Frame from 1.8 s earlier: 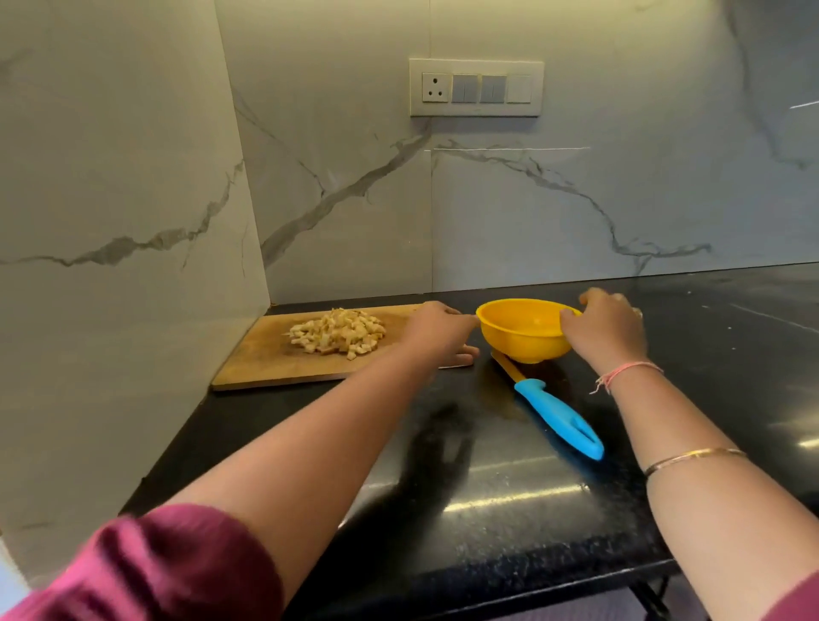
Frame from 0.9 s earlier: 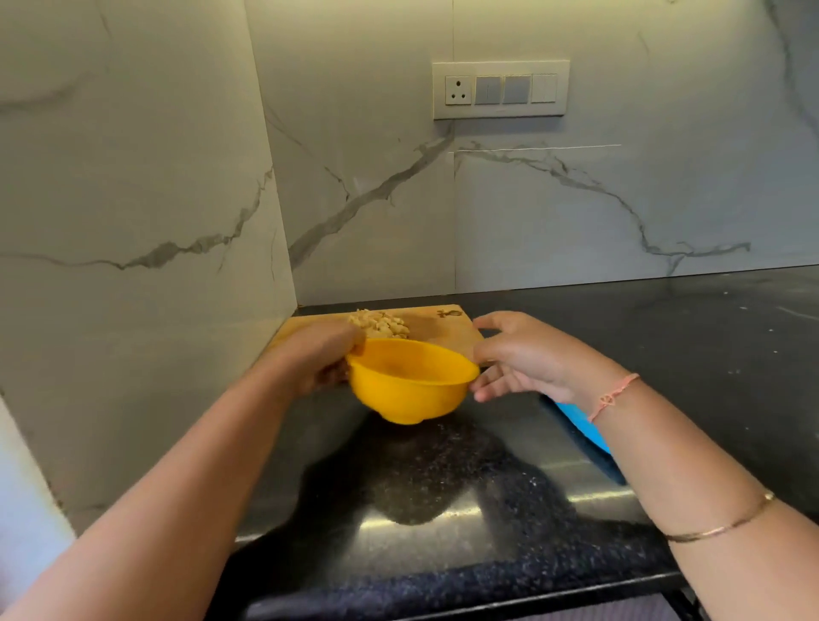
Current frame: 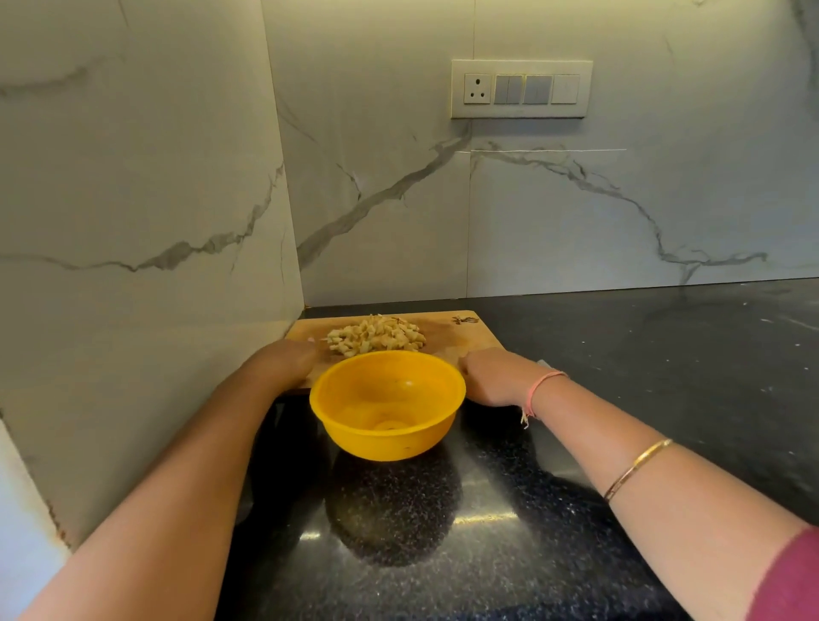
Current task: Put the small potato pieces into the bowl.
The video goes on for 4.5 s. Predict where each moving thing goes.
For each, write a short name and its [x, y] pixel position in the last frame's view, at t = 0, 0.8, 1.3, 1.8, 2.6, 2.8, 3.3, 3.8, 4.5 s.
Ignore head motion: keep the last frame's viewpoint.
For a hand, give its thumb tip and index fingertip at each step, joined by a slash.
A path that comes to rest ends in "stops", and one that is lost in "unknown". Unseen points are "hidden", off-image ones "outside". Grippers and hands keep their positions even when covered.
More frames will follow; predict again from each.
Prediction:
left hand: [310, 335]/[297, 358] [280, 311]/[274, 343] [290, 325]/[280, 342] [321, 360]/[291, 370] [326, 370]/[294, 374] [321, 372]/[291, 376] [320, 371]/[291, 376] [318, 372]/[289, 376] [310, 361]/[295, 372]
right hand: [459, 380]/[467, 390] [468, 329]/[459, 315] [471, 335]/[468, 331] [482, 338]/[469, 329] [523, 341]/[524, 340] [531, 345]/[534, 348] [526, 326]/[526, 332] [527, 352]/[529, 357] [494, 352]/[496, 354]

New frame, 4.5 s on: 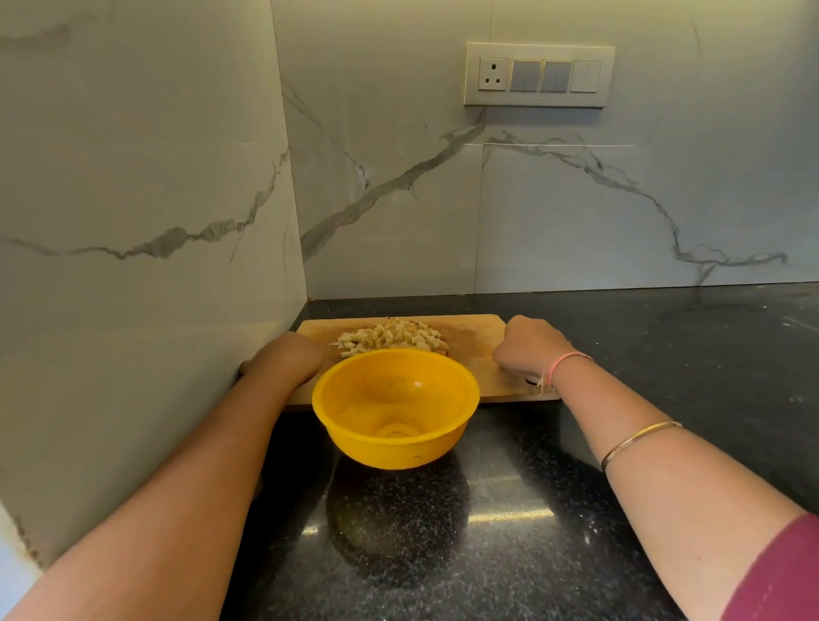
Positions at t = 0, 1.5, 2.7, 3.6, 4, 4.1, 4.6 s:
wooden cutting board: [411, 353] [394, 303] [387, 302] stops
pile of diced potato pieces: [393, 338] [385, 290] [368, 291] [366, 287] stops
left hand: [313, 357]/[297, 368] [313, 311]/[325, 316] [303, 316]/[305, 312] [301, 317]/[299, 312] stops
right hand: [506, 352]/[508, 355] [522, 308]/[514, 284] [385, 338]/[376, 309] [365, 363]/[358, 356] [366, 299]/[407, 255] [359, 308]/[402, 267] [371, 333]/[377, 309]

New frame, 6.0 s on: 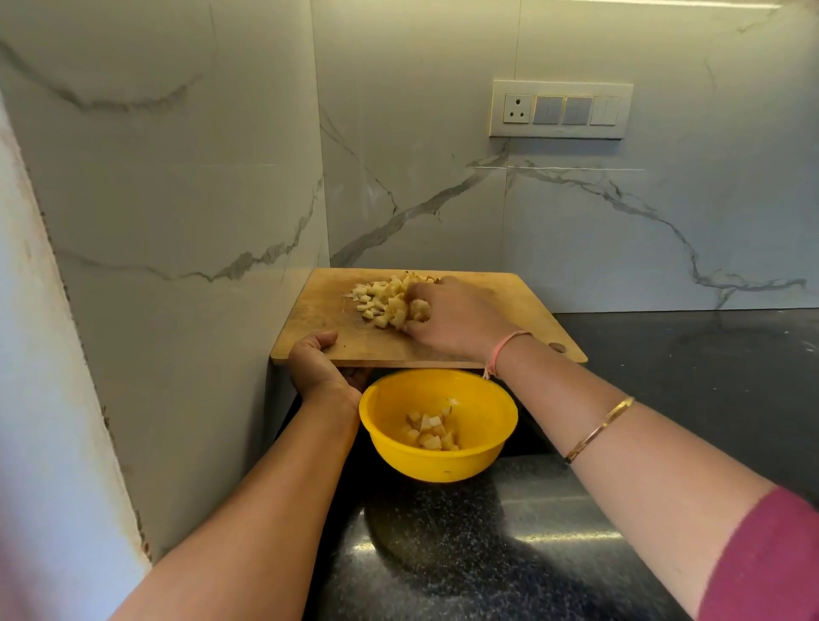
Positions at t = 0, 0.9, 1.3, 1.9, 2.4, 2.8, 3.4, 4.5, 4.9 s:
right hand: [399, 318]/[403, 291] [379, 327]/[385, 329] [393, 352]/[394, 344] [404, 312]/[426, 274] [428, 326]/[428, 334] [434, 370]/[405, 354] [398, 327]/[429, 271] [410, 317]/[417, 287] [389, 326]/[396, 300]

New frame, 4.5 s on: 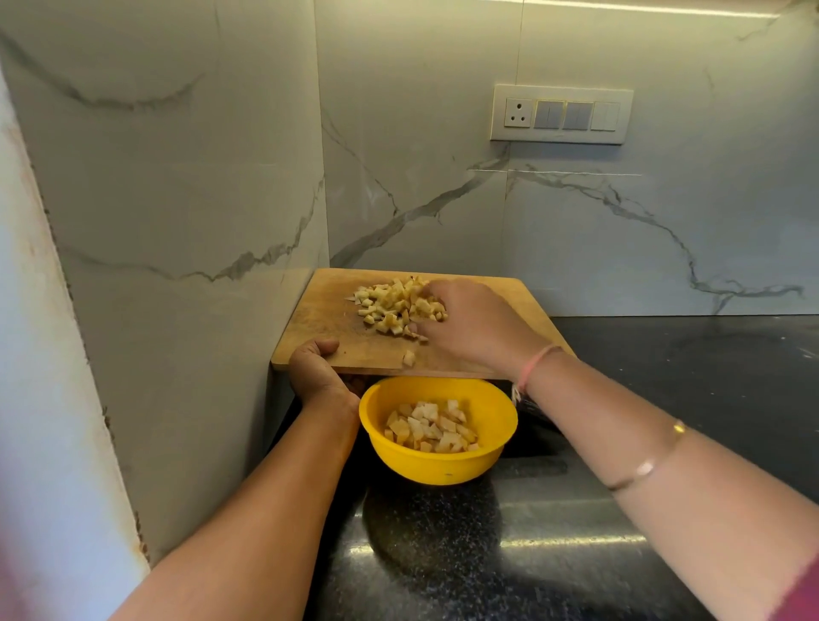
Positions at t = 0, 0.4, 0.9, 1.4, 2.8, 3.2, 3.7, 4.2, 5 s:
pile of diced potato pieces: [399, 307] [394, 306] [401, 311] [401, 308] [400, 311] [395, 307] [389, 303] [419, 428] [431, 412]
right hand: [410, 319]/[417, 289] [389, 328]/[396, 302] [442, 355]/[403, 340] [404, 348]/[397, 333] [432, 346]/[403, 349] [413, 327]/[397, 333] [373, 324]/[378, 302] [413, 370]/[395, 360] [381, 294]/[395, 281]

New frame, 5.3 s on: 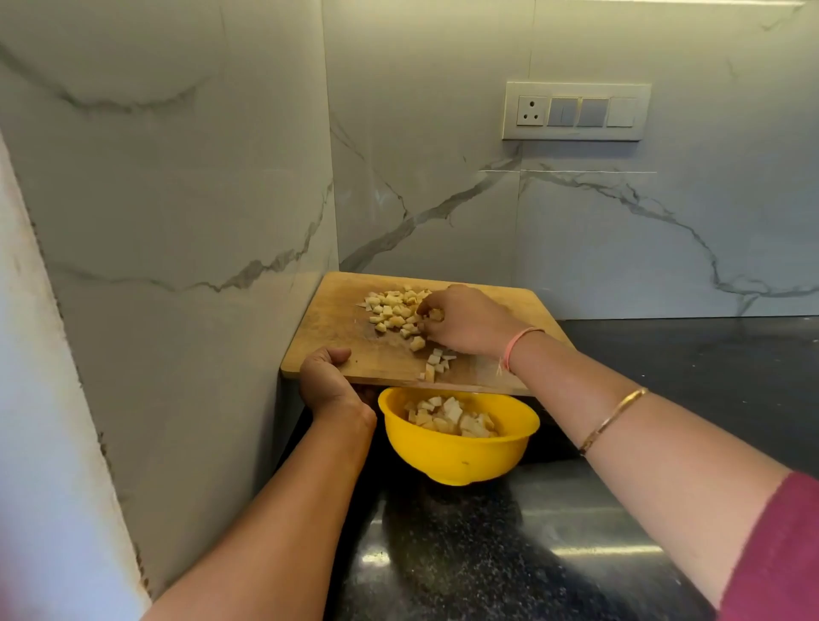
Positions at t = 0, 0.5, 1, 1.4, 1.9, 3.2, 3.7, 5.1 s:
pile of diced potato pieces: [449, 419] [448, 434] [449, 432] [450, 431] [439, 444] [438, 436] [450, 432] [450, 432]
right hand: [425, 317]/[416, 304] [437, 355]/[407, 335] [462, 341]/[429, 335] [452, 336]/[425, 346] [396, 374]/[394, 371] [423, 387]/[404, 381] [375, 321]/[375, 302] [445, 325]/[419, 305]

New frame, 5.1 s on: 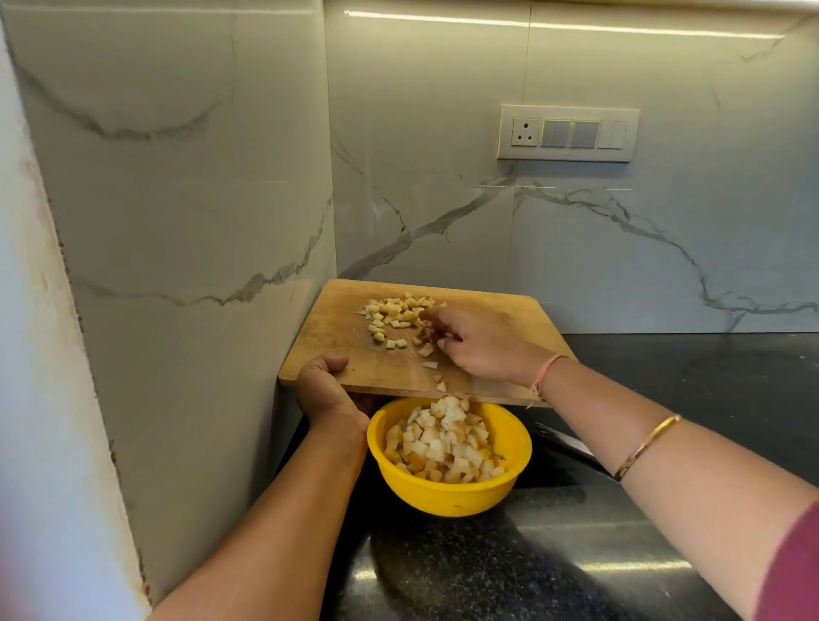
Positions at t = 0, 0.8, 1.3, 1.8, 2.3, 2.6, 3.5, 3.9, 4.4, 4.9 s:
right hand: [440, 338]/[415, 318] [409, 333]/[398, 334] [359, 302]/[376, 291] [400, 333]/[391, 330] [429, 401]/[392, 378] [425, 331]/[403, 337] [376, 345]/[359, 341] [428, 384]/[389, 397] [445, 395]/[405, 395] [419, 379]/[394, 373]

